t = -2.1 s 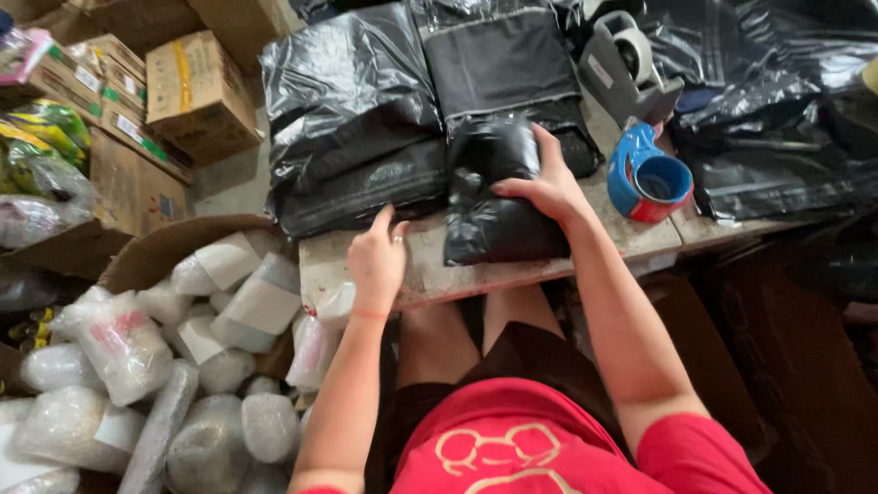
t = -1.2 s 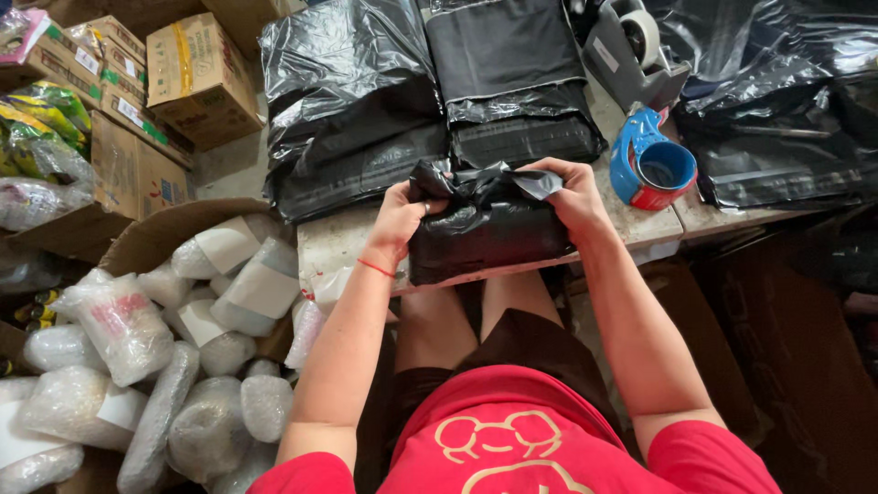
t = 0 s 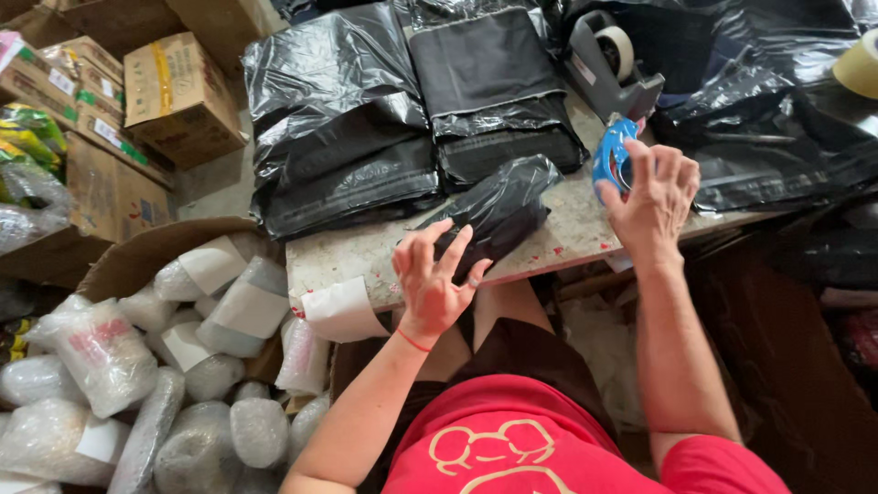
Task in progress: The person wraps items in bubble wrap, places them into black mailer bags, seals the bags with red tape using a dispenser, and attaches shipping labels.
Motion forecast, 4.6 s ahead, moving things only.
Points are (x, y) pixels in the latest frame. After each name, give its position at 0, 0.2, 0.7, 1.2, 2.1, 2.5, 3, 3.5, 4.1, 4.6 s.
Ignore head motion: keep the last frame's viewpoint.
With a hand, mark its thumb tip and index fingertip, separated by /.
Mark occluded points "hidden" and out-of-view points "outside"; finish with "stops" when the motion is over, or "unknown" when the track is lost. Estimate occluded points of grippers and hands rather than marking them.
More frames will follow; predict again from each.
black plastic-wrapped parcel: (491, 214) (483, 224) (459, 248) (435, 237) (408, 240) (443, 216) (413, 198) (434, 202) (447, 196) (449, 190)
blue dispenser with red tape: (620, 158) (625, 175) (518, 130) (532, 250) (478, 207) (520, 248) (483, 210) (496, 252) (495, 261) (614, 183)
left hand: (486, 260)/(468, 229) (493, 260)/(478, 233) (495, 264)/(487, 242) (480, 243)/(451, 220) (436, 227)/(408, 197) (430, 187)/(422, 191) (448, 213)/(410, 178) (449, 223)/(418, 187) (448, 220)/(420, 158) (473, 213)/(447, 168)
right hand: (610, 189)/(632, 155) (600, 201)/(603, 178) (517, 113)/(527, 77) (544, 252)/(543, 222) (475, 219)/(486, 179) (513, 270)/(530, 231) (476, 222)/(493, 188) (490, 271)/(502, 240) (482, 268)/(488, 237) (577, 215)/(582, 186)

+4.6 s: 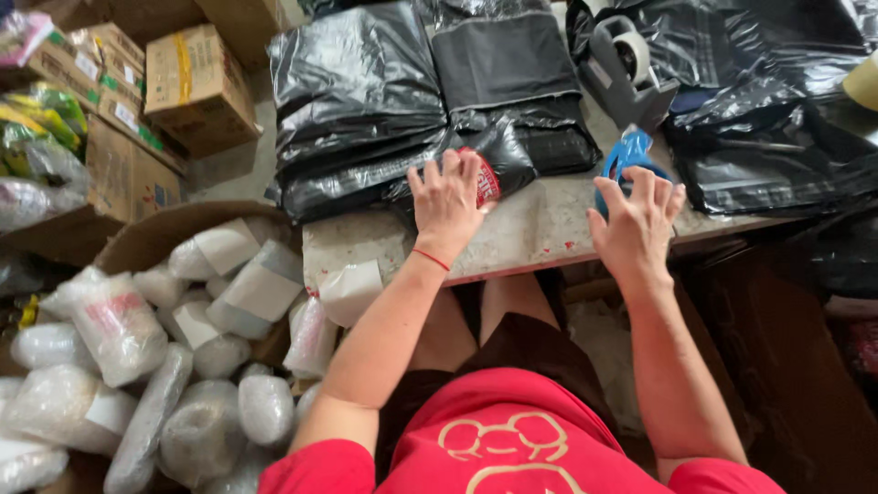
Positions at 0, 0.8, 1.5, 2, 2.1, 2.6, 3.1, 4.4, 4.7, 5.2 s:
white shipping label: (350, 291) (350, 291) (360, 304) (472, 245) (466, 232) (450, 220) (513, 248) (513, 254) (502, 257) (449, 256)
left hand: (490, 205)/(466, 161) (417, 233)/(420, 217) (344, 313)/(301, 290) (418, 282)/(410, 247) (438, 280)/(410, 235) (443, 256)/(404, 218) (488, 280)/(482, 271) (481, 282)/(480, 277) (469, 279)/(473, 275) (393, 248)/(401, 253)
right hand: (593, 210)/(599, 180) (529, 219)/(537, 210) (532, 216)/(539, 214) (478, 275)/(477, 259) (486, 266)/(476, 259) (497, 283)/(502, 268) (509, 286)/(503, 270) (502, 286)/(501, 275) (498, 288)/(507, 284) (584, 279)/(592, 285)

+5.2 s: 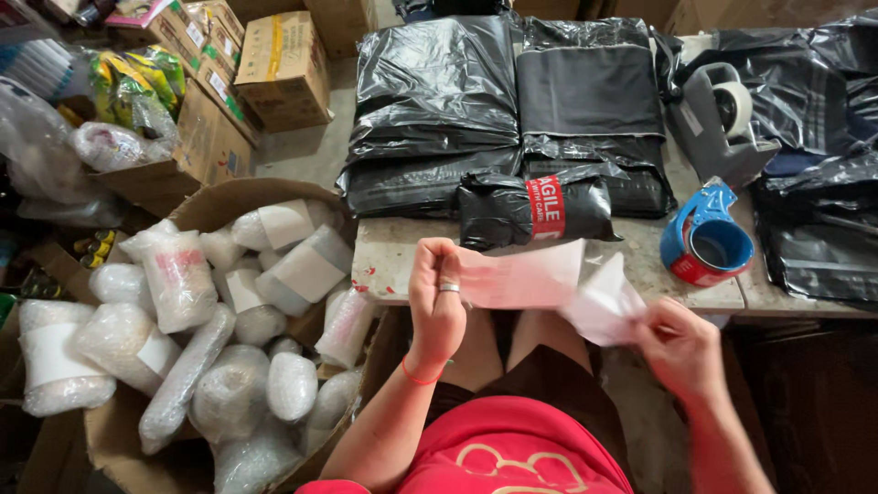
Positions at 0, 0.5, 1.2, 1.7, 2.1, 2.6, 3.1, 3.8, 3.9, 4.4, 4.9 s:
black plastic-wrapped parcel: (534, 210) (534, 210) (534, 210) (534, 210) (534, 210) (558, 195) (549, 193) (581, 225) (577, 241) (811, 302) hidden
white shipping label: (519, 277) (583, 316) (580, 244) (538, 193) (542, 202) (545, 218) (536, 201) (542, 224) (533, 246) (663, 320) hidden
left hand: (451, 252)/(457, 258) (556, 320)/(525, 232) (482, 190)/(455, 161) (577, 279)/(575, 210) (553, 270)/(565, 187) (567, 232)/(553, 157) (514, 241)/(523, 179) (552, 239)/(544, 200) (569, 240)/(557, 199) (699, 289)/(682, 119) (408, 205)/(405, 209)
right hand: (637, 321)/(645, 329) (659, 373)/(675, 383) (575, 241)/(574, 241) (558, 217)/(571, 232) (561, 232)/(595, 225) (555, 237)/(594, 236) (579, 224)/(589, 219) (559, 278)/(622, 206) (557, 298)/(617, 215) (672, 361)/(750, 297) outside

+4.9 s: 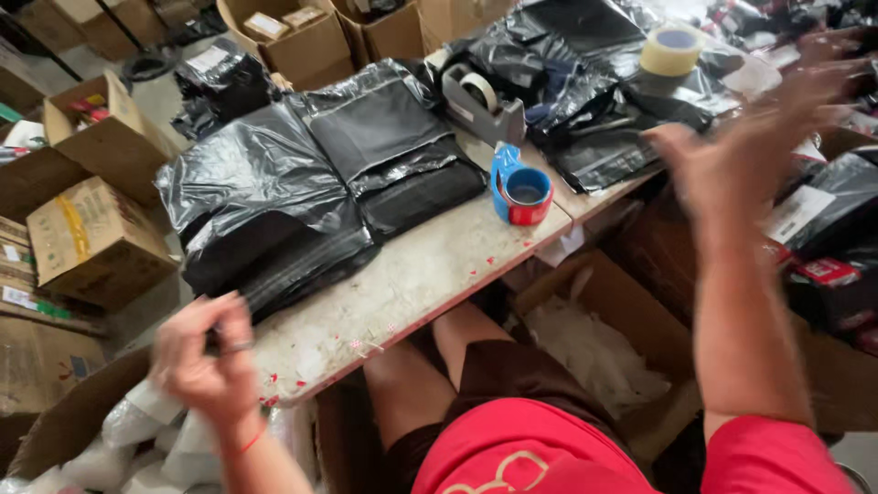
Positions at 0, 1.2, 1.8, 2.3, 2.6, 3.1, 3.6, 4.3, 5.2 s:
bubble-wrapped bottle: hidden hidden (324, 340) (392, 266) (383, 265) (386, 263) (382, 266) (387, 243) (444, 179)
white shipping label: hidden hidden hidden (387, 284) (381, 284) (387, 280) (389, 283) (392, 273) (314, 379)
right hand: (672, 132)/(813, 58) (355, 324)/(361, 310) (396, 301)/(364, 278) (442, 283)/(437, 226) (428, 280)/(431, 228) (423, 280)/(437, 227) (417, 285)/(435, 238) (436, 264)/(439, 226) (509, 189)/(470, 184)

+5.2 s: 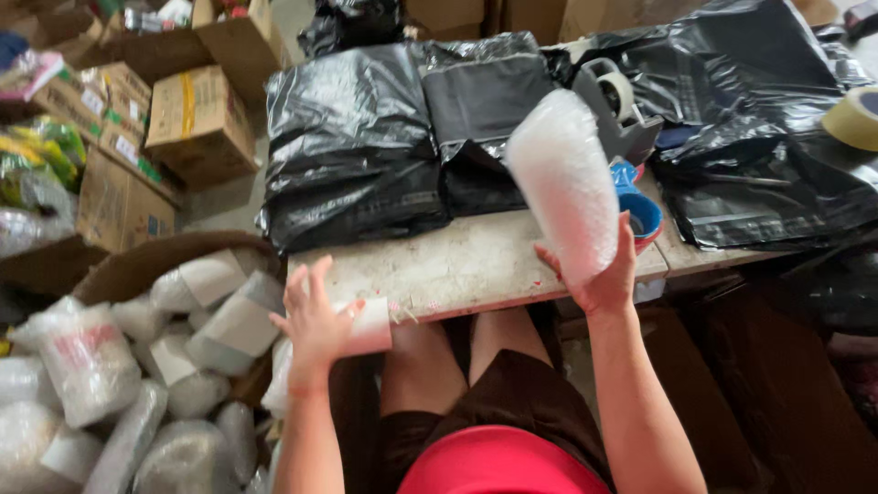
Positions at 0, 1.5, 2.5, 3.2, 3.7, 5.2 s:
bubble-wrapped bottle: (565, 185) (548, 185) (554, 225) (560, 222) (550, 211) (553, 229)
left hand: (360, 304)/(332, 268) (359, 318)/(367, 302) (484, 195)/(484, 183) (489, 184)/(486, 180) (486, 184)/(490, 165) (460, 209)/(464, 195)
right hand: (627, 220)/(584, 200) (568, 232)/(582, 210) (568, 254)/(586, 246) (590, 258)/(593, 241) (565, 243)/(580, 237) (578, 264)/(588, 254)

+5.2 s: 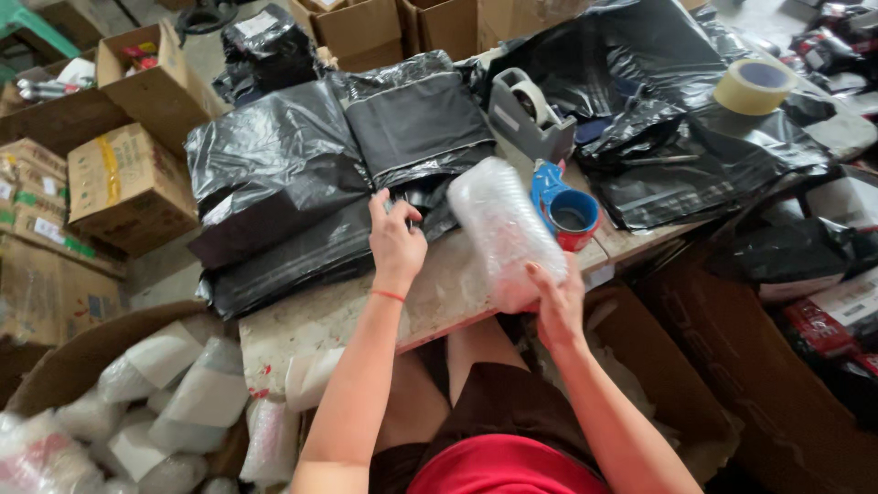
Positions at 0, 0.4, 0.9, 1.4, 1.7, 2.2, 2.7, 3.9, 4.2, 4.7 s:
bubble-wrapped bottle: (505, 233) (520, 263) (505, 282) (515, 275) (492, 275) hidden hidden hidden hidden hidden
black mailer bag: (432, 203) (440, 207) (467, 200) (453, 229) (454, 235) (449, 248) (433, 257) (431, 259) (441, 265) (427, 273)
left hand: (410, 226)/(411, 212) (406, 258)/(406, 221) (426, 265)/(428, 211) (464, 334)/(480, 290) (457, 356)/(464, 305) (474, 416)/(492, 382) (435, 393)/(428, 366) (467, 339)/(493, 315) (439, 344)/(483, 313) (432, 354)/(441, 314)
right hand: (535, 266)/(543, 252) (563, 285)/(554, 265) (566, 285)/(541, 290) (572, 292)/(535, 277) (514, 316)/(524, 283) (478, 277)/(484, 259) (453, 280)/(455, 261) (505, 355)/(489, 355) (752, 268)/(737, 282) (562, 366)/(568, 328)

